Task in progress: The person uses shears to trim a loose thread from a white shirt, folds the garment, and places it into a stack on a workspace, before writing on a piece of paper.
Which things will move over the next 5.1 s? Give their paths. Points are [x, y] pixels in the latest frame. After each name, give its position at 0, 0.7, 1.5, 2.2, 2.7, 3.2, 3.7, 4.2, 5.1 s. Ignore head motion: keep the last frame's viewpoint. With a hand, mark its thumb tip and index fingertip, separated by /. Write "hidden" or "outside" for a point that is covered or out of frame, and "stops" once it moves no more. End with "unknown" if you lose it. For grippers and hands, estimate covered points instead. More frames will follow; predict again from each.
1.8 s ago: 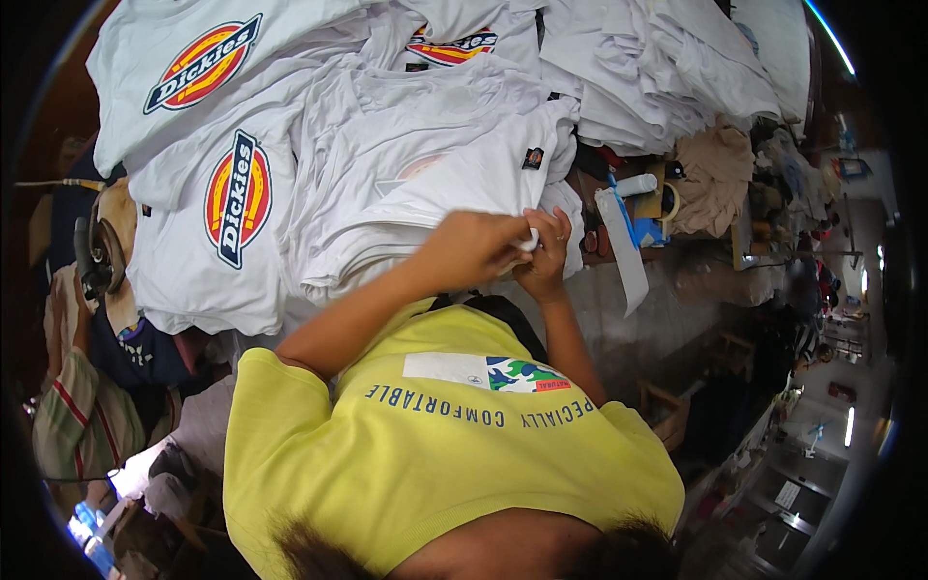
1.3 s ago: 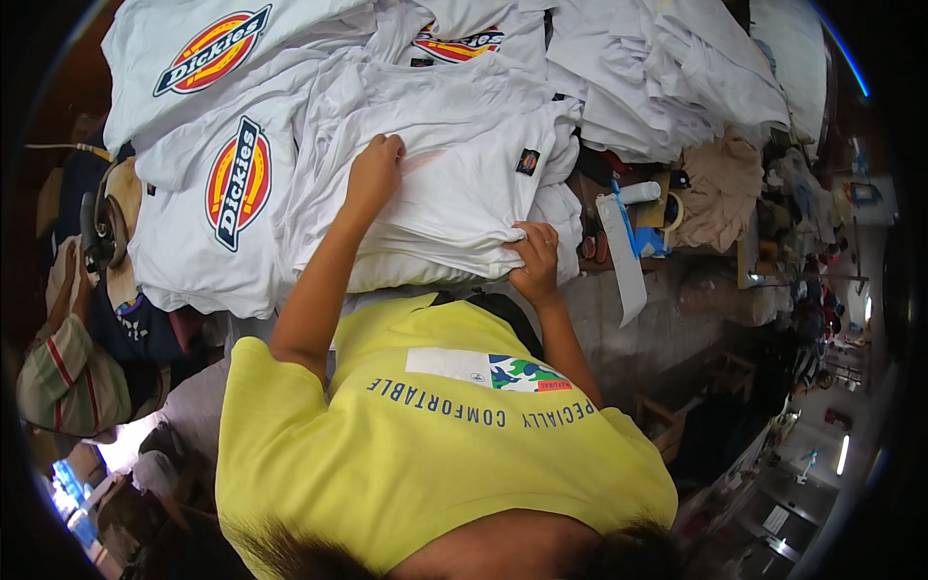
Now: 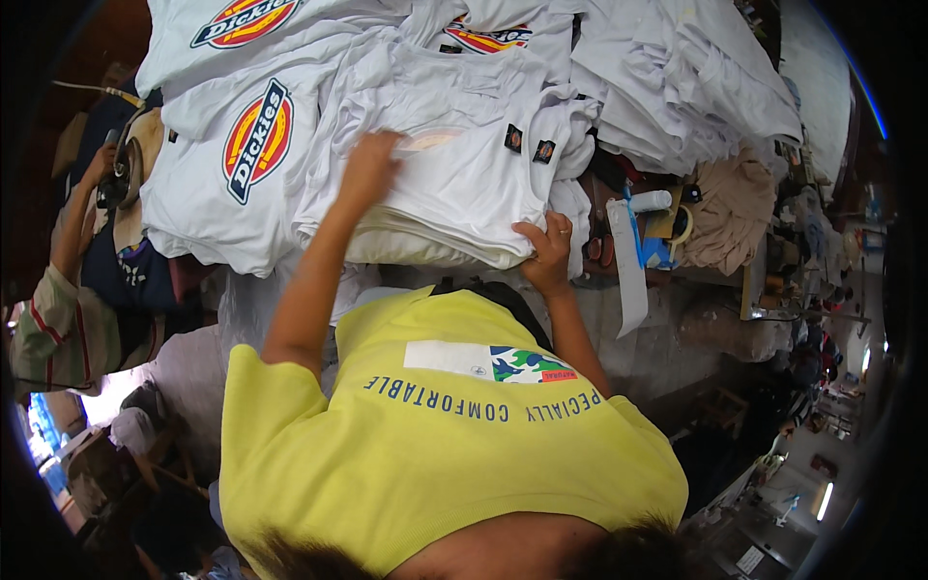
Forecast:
stack of white Dickies T-shirts: [435, 174] [431, 178] [443, 186] [438, 182] [440, 185] [432, 185] [437, 193] [443, 198] [448, 171]
left hand: [399, 163]/[403, 137] [531, 264]/[560, 213] [435, 133]/[435, 131] [411, 91]/[419, 66] [396, 99]/[370, 72] [478, 292]/[528, 267] [440, 136]/[445, 113] [488, 284]/[512, 259] [524, 183]/[540, 163]
right hand: [521, 247]/[517, 226] [512, 244]/[513, 227] [503, 260]/[511, 236] [499, 264]/[511, 241] [498, 264]/[515, 237] [491, 276]/[508, 245] [497, 271]/[511, 249] [498, 265]/[524, 239] [607, 273]/[615, 263]

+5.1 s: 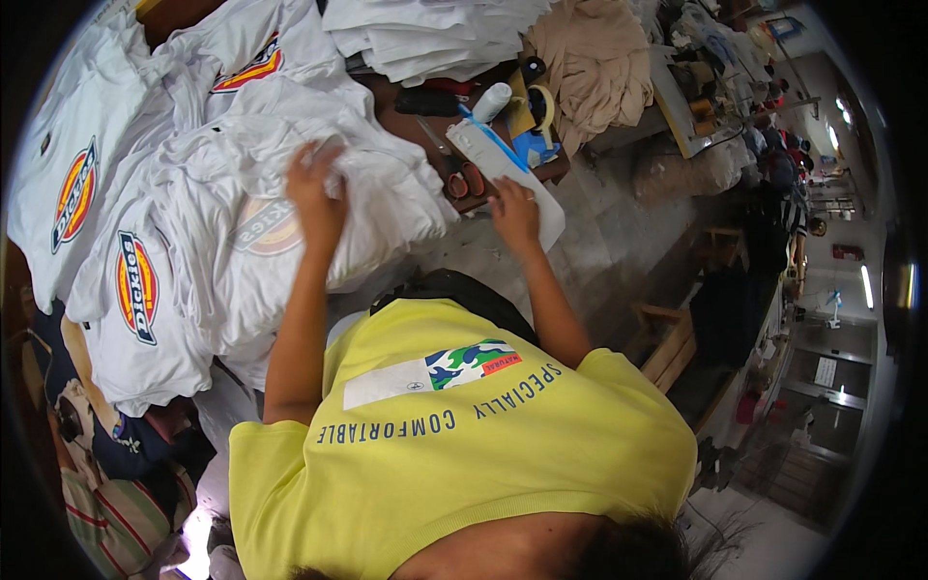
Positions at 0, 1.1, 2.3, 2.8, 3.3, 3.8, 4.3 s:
pen: hidden [541, 166] [503, 144] [500, 142] [497, 140] [507, 159] [486, 149]
left hand: [339, 176]/[337, 149] [515, 195]/[506, 186] [484, 201]/[471, 197] [485, 199]/[473, 193] [485, 200]/[474, 192] [469, 180]/[457, 169] [473, 183]/[461, 171]
right hand: [495, 197]/[498, 182] [559, 148]/[553, 149] [475, 140]/[480, 143] [472, 135]/[483, 143] [473, 135]/[483, 141] [509, 133]/[486, 163] [473, 137]/[473, 160]

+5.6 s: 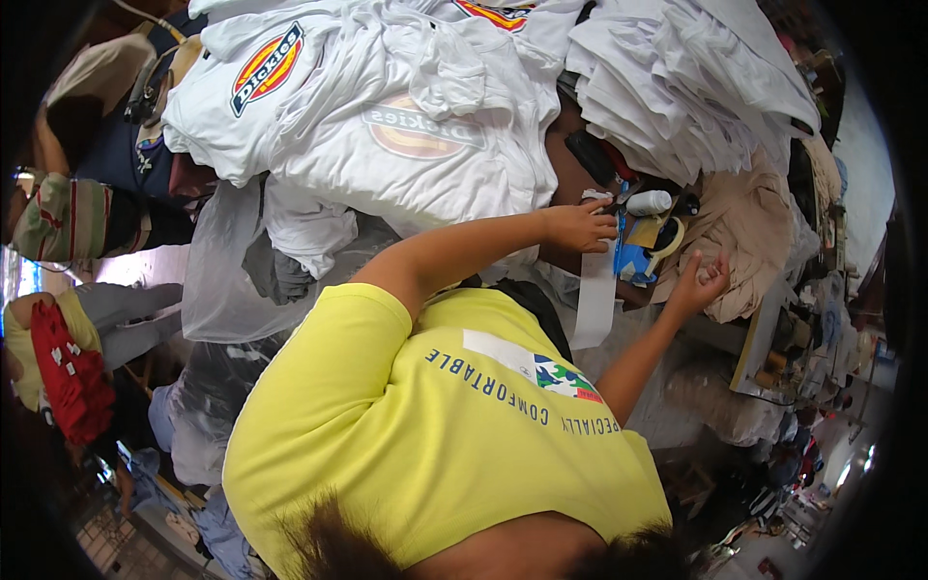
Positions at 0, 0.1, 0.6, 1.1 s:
left hand: [590, 247]/[597, 245] [589, 231]/[597, 228] [355, 148]/[347, 124] [330, 130]/[319, 90]
right hand: [696, 252]/[718, 253] [681, 252]/[690, 248] [450, 184]/[449, 173] [529, 76]/[547, 58]

